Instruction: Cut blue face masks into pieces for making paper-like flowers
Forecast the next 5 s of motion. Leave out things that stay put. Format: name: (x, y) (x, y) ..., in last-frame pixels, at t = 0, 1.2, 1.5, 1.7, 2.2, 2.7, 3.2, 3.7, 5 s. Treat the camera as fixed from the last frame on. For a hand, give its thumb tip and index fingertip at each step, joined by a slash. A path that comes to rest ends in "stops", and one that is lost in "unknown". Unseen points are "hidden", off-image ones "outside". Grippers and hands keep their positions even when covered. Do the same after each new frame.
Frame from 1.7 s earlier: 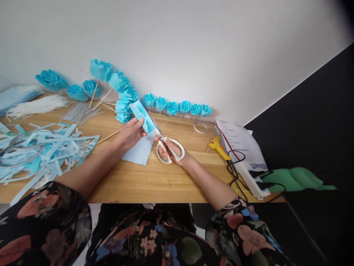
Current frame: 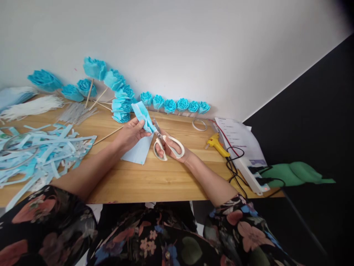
blue face mask piece: (143, 117) (142, 117) (141, 117) (141, 116) (141, 115) (138, 115) (137, 114) (144, 119) (144, 120)
left hand: (148, 120)/(150, 120) (147, 119)/(148, 121) (146, 118)/(147, 121) (146, 117)/(146, 121) (146, 116)/(145, 121) (144, 117)/(144, 123) (143, 116)/(143, 121) (151, 125)/(152, 126) (151, 123)/(151, 127)
right hand: (161, 134)/(152, 135) (161, 132)/(153, 129) (161, 134)/(154, 127) (164, 137)/(154, 126) (162, 137)/(157, 125) (162, 138)/(152, 130) (163, 138)/(152, 130) (164, 138)/(154, 126) (162, 138)/(155, 126)

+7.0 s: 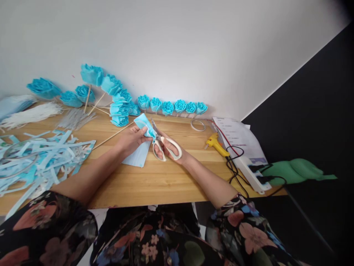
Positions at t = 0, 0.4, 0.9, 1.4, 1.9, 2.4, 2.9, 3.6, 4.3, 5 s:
left hand: (150, 128)/(151, 129) (150, 126)/(149, 130) (149, 126)/(149, 127) (144, 122)/(144, 124) (142, 120)/(142, 124) (150, 126)/(150, 129) (152, 128)/(151, 130) (148, 126)/(149, 128) (145, 124)/(146, 126) (152, 129)/(152, 131)

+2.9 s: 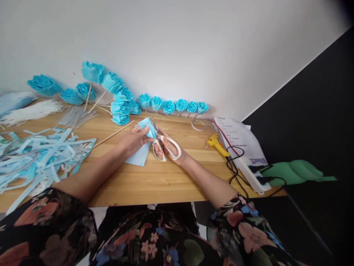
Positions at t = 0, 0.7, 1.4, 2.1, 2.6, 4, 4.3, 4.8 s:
white-handled scissors: (161, 141) (160, 141) (159, 142) (160, 141) (159, 140) hidden (184, 131) (187, 134)
blue face mask piece: (148, 128) (147, 127) (144, 127) (148, 131) (148, 130) (150, 134) (151, 136) (157, 147)
left hand: (153, 127)/(152, 129) (149, 125)/(150, 127) (146, 122)/(147, 125) (153, 128)/(153, 130) (152, 127)/(155, 129) (151, 126)/(151, 133) (150, 122)/(149, 133) (156, 131)/(162, 135)

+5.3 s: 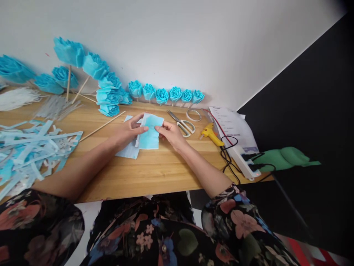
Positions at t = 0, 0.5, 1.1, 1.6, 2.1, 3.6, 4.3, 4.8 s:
blue face mask piece: (150, 132) (149, 140) (153, 124) (153, 125) (153, 124) (152, 127) stops
left hand: (149, 125)/(150, 115) (152, 137)/(154, 117) (145, 122)/(143, 115) (142, 120)/(138, 124) (139, 117)/(136, 120) (149, 126)/(146, 120) (151, 133)/(146, 137) (151, 133)/(147, 136)
right hand: (154, 126)/(156, 129) (155, 127)/(156, 132) (166, 117)/(167, 124) (167, 116)/(167, 124) (166, 117)/(166, 124) (164, 118)/(162, 124) (159, 121)/(158, 126) (160, 124)/(157, 123)

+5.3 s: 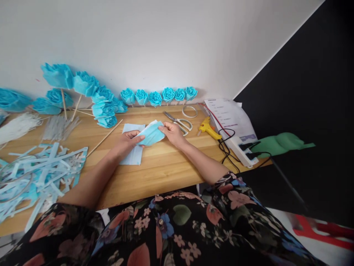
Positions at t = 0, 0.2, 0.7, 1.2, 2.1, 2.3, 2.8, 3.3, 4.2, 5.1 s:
blue face mask piece: (151, 133) (151, 131) (165, 118) (145, 134) (151, 135) stops
left hand: (146, 138)/(142, 142) (143, 134)/(138, 142) (137, 129)/(136, 125) unknown
right hand: (159, 127)/(162, 132) (161, 123)/(167, 132) (171, 115)/(170, 122) (150, 146)/(141, 146) (155, 131)/(151, 131) (155, 130)/(151, 127) (153, 133)/(151, 128) (153, 134)/(150, 129) (154, 131)/(155, 133) (150, 137)/(150, 134)

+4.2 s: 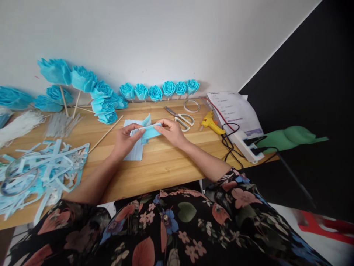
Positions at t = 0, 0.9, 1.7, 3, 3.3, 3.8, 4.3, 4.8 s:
blue face mask piece: (150, 132) (151, 132) (152, 132) (153, 131) (150, 131) (147, 130) (129, 117) (126, 117)
left hand: (145, 130)/(144, 130) (146, 129)/(145, 132) (146, 130)/(145, 132) (148, 132)/(149, 132) (147, 130)/(144, 135) (149, 131)/(146, 130) (131, 118)/(127, 120) (129, 117)/(125, 120)
right hand: (154, 126)/(155, 128) (150, 133)/(150, 130) (151, 129)/(156, 133) (152, 133)/(153, 132) (151, 132)/(156, 135) (151, 131)/(157, 133) (180, 117)/(182, 114) (178, 123)/(179, 116)

